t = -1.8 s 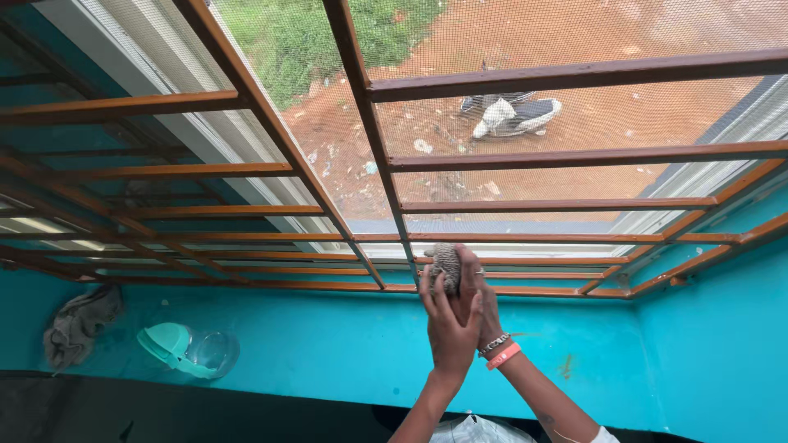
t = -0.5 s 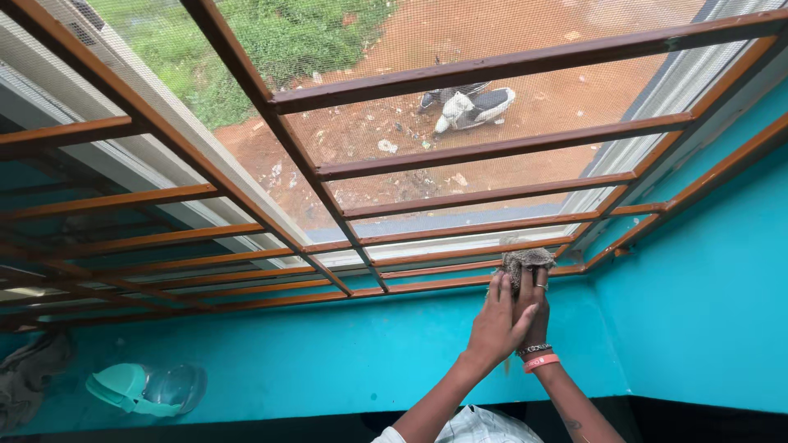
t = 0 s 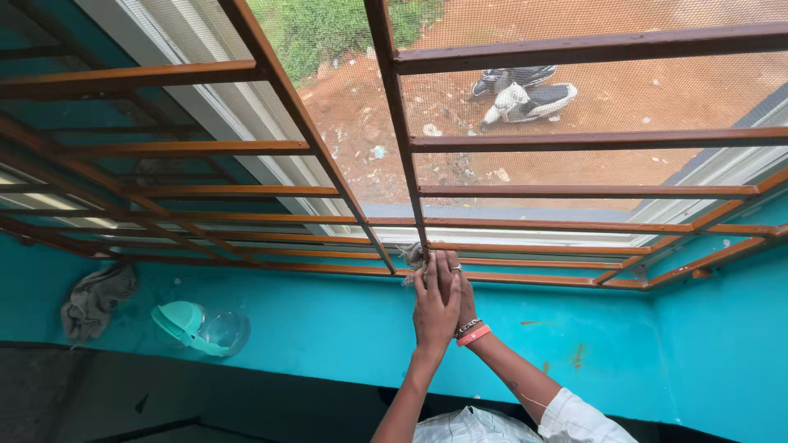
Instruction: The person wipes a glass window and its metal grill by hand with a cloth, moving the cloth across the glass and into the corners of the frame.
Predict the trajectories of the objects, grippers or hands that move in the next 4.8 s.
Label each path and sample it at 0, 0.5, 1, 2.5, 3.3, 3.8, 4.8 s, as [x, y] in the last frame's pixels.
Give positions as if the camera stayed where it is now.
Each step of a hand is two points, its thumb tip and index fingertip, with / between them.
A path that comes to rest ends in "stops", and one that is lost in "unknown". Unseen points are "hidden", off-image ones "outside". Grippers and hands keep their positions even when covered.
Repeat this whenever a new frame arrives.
grey knitted cleaning cloth: [417, 260] [514, 267] [487, 277] [444, 279] [485, 280] [558, 286] [485, 278]
left hand: [457, 279]/[429, 253] [553, 310]/[521, 263] [488, 299]/[474, 278] [476, 296]/[456, 269] [498, 304]/[484, 275] [523, 323]/[520, 317] [393, 317]/[371, 284]
right hand: [427, 285]/[432, 255] [515, 289]/[525, 262] [478, 311]/[488, 287] [469, 292]/[468, 276] [505, 277]/[501, 267] [580, 282]/[573, 274] [484, 279]/[494, 273]

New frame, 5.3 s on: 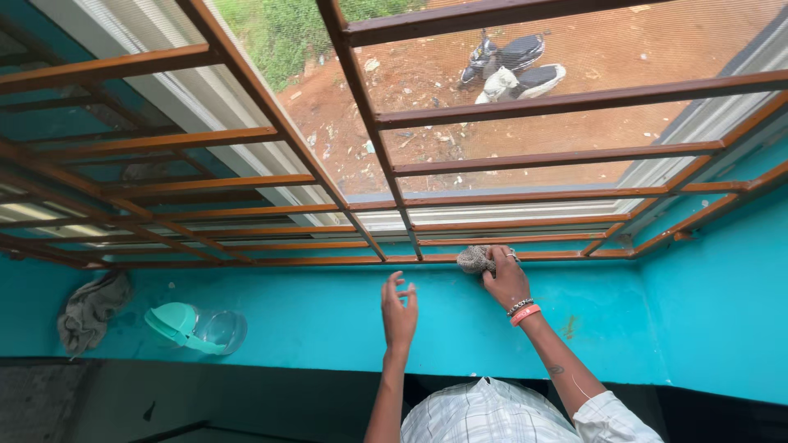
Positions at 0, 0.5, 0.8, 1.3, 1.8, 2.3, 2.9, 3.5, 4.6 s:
grey knitted cleaning cloth: [478, 260] [547, 257] [561, 271] [619, 226] [605, 221] [597, 217] [576, 243] [564, 240] [641, 188]
left hand: [412, 288]/[400, 273] [480, 312]/[474, 296] [499, 312]/[492, 294] [602, 260]/[608, 222] [610, 268]/[606, 225] [600, 264]/[594, 220] [583, 289]/[584, 261] [567, 279]/[550, 245] [616, 255]/[605, 214]
right hand: [487, 270]/[491, 254] [565, 269]/[565, 246] [575, 267]/[580, 261] [605, 227]/[630, 219] [590, 220]/[614, 213] [586, 205]/[611, 205] [564, 238]/[585, 232] [562, 239]/[579, 229] [635, 195]/[638, 177]

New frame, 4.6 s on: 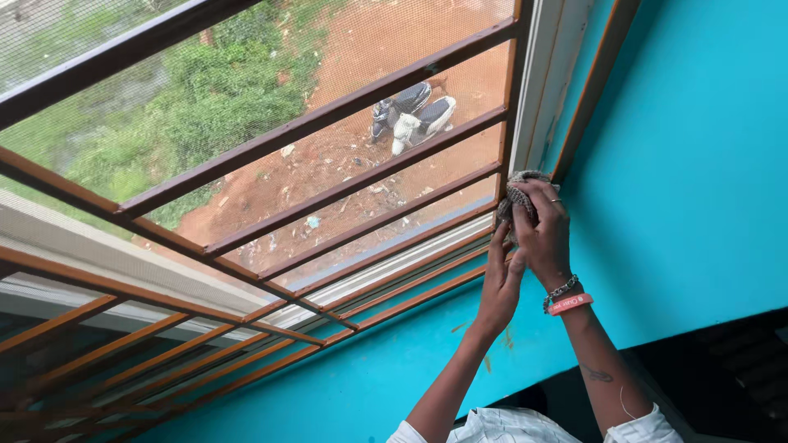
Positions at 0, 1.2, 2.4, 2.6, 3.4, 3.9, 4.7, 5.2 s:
grey knitted cleaning cloth: [522, 196] [526, 157] [528, 171] [535, 154] [285, 248] [449, 181] [371, 132] [236, 196]
left hand: [527, 259]/[509, 224] [537, 249]/[513, 203] [499, 241]/[501, 206] [507, 245]/[505, 200] [287, 330]/[281, 280] [410, 258]/[394, 217] [399, 223]/[364, 174] [271, 273]/[248, 237]
right hand: [520, 202]/[515, 187] [522, 174]/[523, 142] [520, 187]/[535, 154] [547, 164]/[563, 122] [279, 297]/[245, 247] [430, 192]/[440, 154] [355, 154]/[348, 110] [246, 239]/[196, 189]

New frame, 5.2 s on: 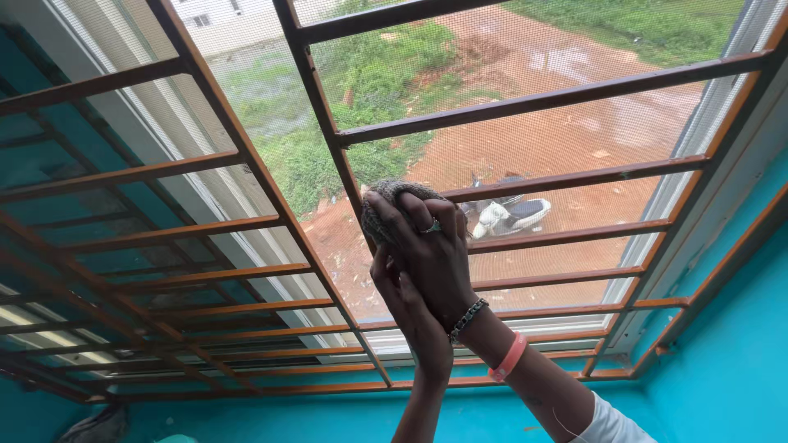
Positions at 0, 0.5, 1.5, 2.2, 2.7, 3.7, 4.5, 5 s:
grey knitted cleaning cloth: [400, 209] [683, 188] [705, 114] [406, 151] [413, 256] [378, 324] [233, 158] [333, 296]
left hand: [399, 278]/[385, 244] [661, 283]/[623, 217] [729, 233]/[661, 160] [409, 230]/[355, 200] [419, 315]/[372, 292] [373, 326]/[368, 301] [261, 267]/[262, 225] [362, 353]/[357, 323]
right hand: [388, 244]/[380, 194] [653, 197]/[682, 165] [667, 160]/[704, 107] [360, 184]/[320, 130] [382, 287]/[347, 265] [380, 350]/[380, 318] [230, 180]/[243, 123] [341, 335]/[313, 300]

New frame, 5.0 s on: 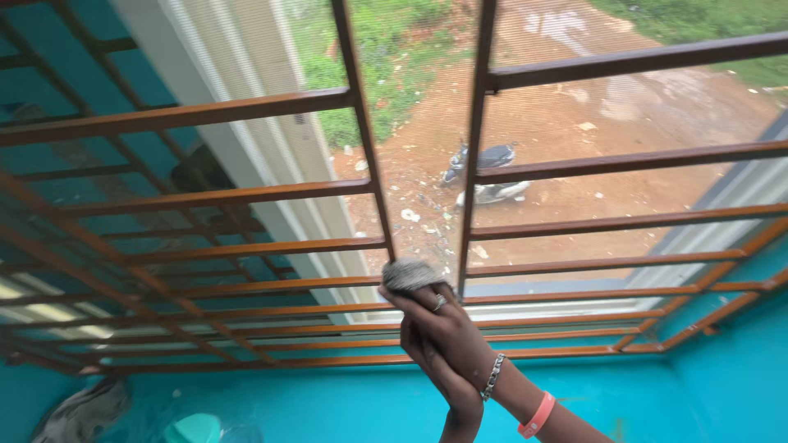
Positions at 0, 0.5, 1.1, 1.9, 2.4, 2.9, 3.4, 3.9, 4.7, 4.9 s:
grey knitted cleaning cloth: [410, 278] [661, 300] outside [681, 345] [682, 344] [667, 354] [628, 349] [613, 357] [513, 354] [583, 351]
left hand: [436, 340]/[424, 307] [649, 360]/[646, 322] outside [676, 361]/[664, 346] [675, 366]/[664, 346] [669, 369]/[654, 364] [636, 361]/[619, 357] [606, 375]/[588, 366] [520, 378]/[514, 370] [585, 371]/[574, 361]
right hand: [416, 321]/[391, 283] [664, 316]/[690, 291] [787, 219]/outside [660, 339]/[710, 331] [658, 346]/[693, 340] [656, 363]/[686, 345] [622, 348]/[638, 339] [592, 370]/[626, 345] [516, 375]/[512, 338] [580, 368]/[589, 334]

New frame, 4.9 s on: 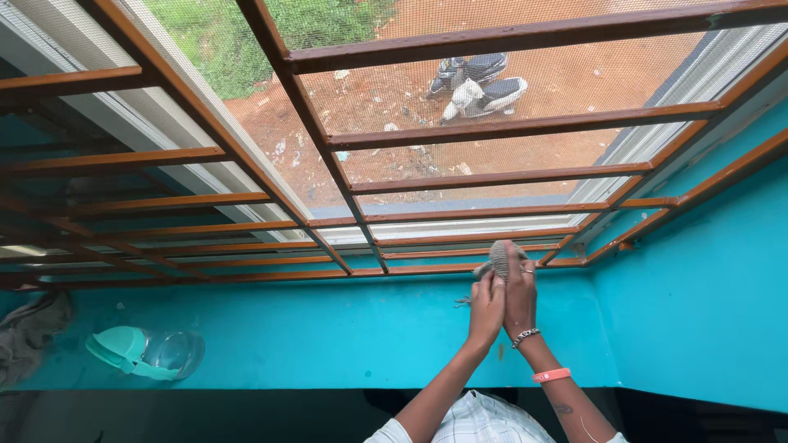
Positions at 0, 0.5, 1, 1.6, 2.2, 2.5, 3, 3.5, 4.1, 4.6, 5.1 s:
grey knitted cleaning cloth: [500, 260] [493, 272] [366, 254] [491, 261] [390, 266] [376, 271] [516, 273] [438, 284] [421, 286] [543, 286] [540, 283]
left hand: [497, 278]/[492, 268] [468, 270]/[470, 256] [359, 273]/[369, 266] [478, 271]/[479, 270] [391, 278]/[396, 281] [380, 282]/[386, 284] [501, 283]/[495, 280] [436, 292]/[435, 292] [422, 298]/[421, 295] [535, 298]/[528, 293] [533, 280]/[530, 271]
right hand: [494, 275]/[506, 243] [500, 264]/[513, 249] [368, 263]/[373, 232] [489, 274]/[488, 247] [391, 277]/[400, 248] [379, 280]/[380, 249] [508, 284]/[518, 262] [445, 281]/[447, 262] [429, 286]/[425, 265] [547, 294]/[553, 276] [548, 272]/[560, 260]

